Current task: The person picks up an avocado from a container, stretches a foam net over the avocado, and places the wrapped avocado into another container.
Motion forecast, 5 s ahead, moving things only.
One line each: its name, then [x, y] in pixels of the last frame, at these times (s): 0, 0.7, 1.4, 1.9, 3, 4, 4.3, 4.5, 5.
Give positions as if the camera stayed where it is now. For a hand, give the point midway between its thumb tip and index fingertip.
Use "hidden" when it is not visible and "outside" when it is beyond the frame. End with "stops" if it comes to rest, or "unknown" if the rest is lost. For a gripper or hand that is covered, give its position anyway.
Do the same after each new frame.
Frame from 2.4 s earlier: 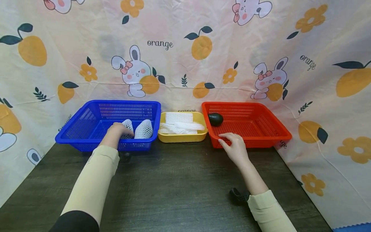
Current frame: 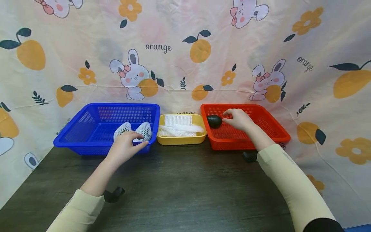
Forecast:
dark green avocado: [214, 121] [214, 121] [213, 119] [212, 120] [211, 121] [215, 129] [217, 130] [218, 129] [218, 124]
right hand: [222, 118] [219, 118] [212, 119] [211, 121] [212, 121] [215, 130] [216, 130] [217, 129] [217, 125]

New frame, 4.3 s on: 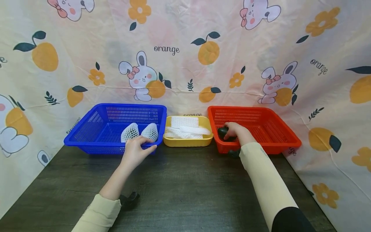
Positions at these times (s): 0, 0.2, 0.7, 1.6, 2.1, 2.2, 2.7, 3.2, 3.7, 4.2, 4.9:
dark green avocado: [224, 133] [225, 132] [225, 127] [226, 120] [226, 119] [226, 118] [226, 122] [223, 131] [219, 143] [216, 153] [210, 163]
right hand: [223, 132] [224, 132] [224, 128] [223, 121] [223, 119] [223, 119] [222, 121] [218, 130] [215, 143] [211, 154] [207, 165]

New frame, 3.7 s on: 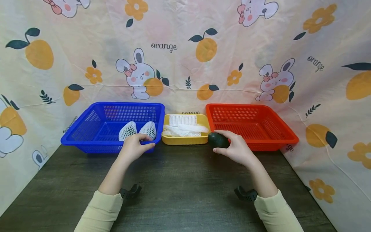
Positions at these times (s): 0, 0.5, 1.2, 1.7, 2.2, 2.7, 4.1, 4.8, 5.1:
dark green avocado: [218, 140] [214, 151] [209, 161] [208, 167] [205, 170] [205, 170] [206, 167] stops
right hand: [213, 141] [210, 151] [206, 163] [205, 169] [202, 173] [202, 172] [203, 167] [206, 166] [207, 163]

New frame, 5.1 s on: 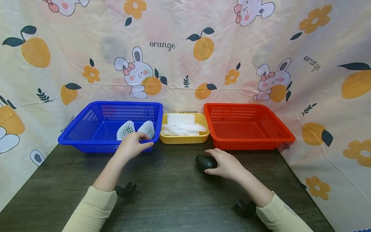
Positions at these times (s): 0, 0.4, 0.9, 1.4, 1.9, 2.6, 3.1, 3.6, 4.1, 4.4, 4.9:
white foam net sleeve: [187, 128] [187, 128] [187, 128] [187, 128] [187, 128] [187, 127] [186, 126] [186, 126] [186, 123] [186, 121] [188, 120]
left hand: [150, 142] [152, 138] [162, 127] [175, 125] [180, 124] [181, 125] [181, 125] [182, 126] [182, 122] [183, 119] [185, 115]
right hand: [205, 162] [207, 154] [207, 137] [201, 126] [195, 124] [191, 125] [190, 126] [190, 127] [189, 123] [190, 121] [192, 119]

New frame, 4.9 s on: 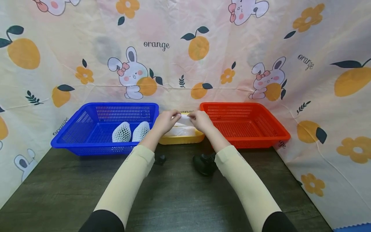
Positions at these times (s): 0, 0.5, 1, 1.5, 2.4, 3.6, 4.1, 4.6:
white foam net sleeve: [184, 120] [183, 118] [182, 119] [185, 123] [177, 135] [164, 153] [162, 155] [161, 153]
left hand: [181, 116] [180, 114] [178, 113] [178, 119] [173, 130] [166, 143] [165, 145] [161, 142]
right hand: [188, 119] [188, 117] [187, 118] [189, 121] [185, 134] [180, 145] [177, 151] [176, 157]

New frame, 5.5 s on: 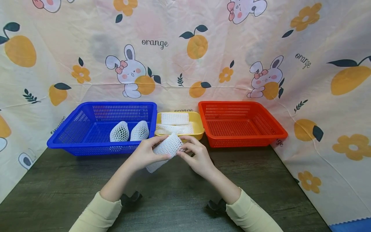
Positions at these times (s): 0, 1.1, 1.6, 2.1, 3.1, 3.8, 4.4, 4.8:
left hand: [170, 146] [162, 144] [161, 144] [166, 147] stops
right hand: [177, 154] [176, 154] [176, 156] [183, 151] [202, 154] [203, 161] stops

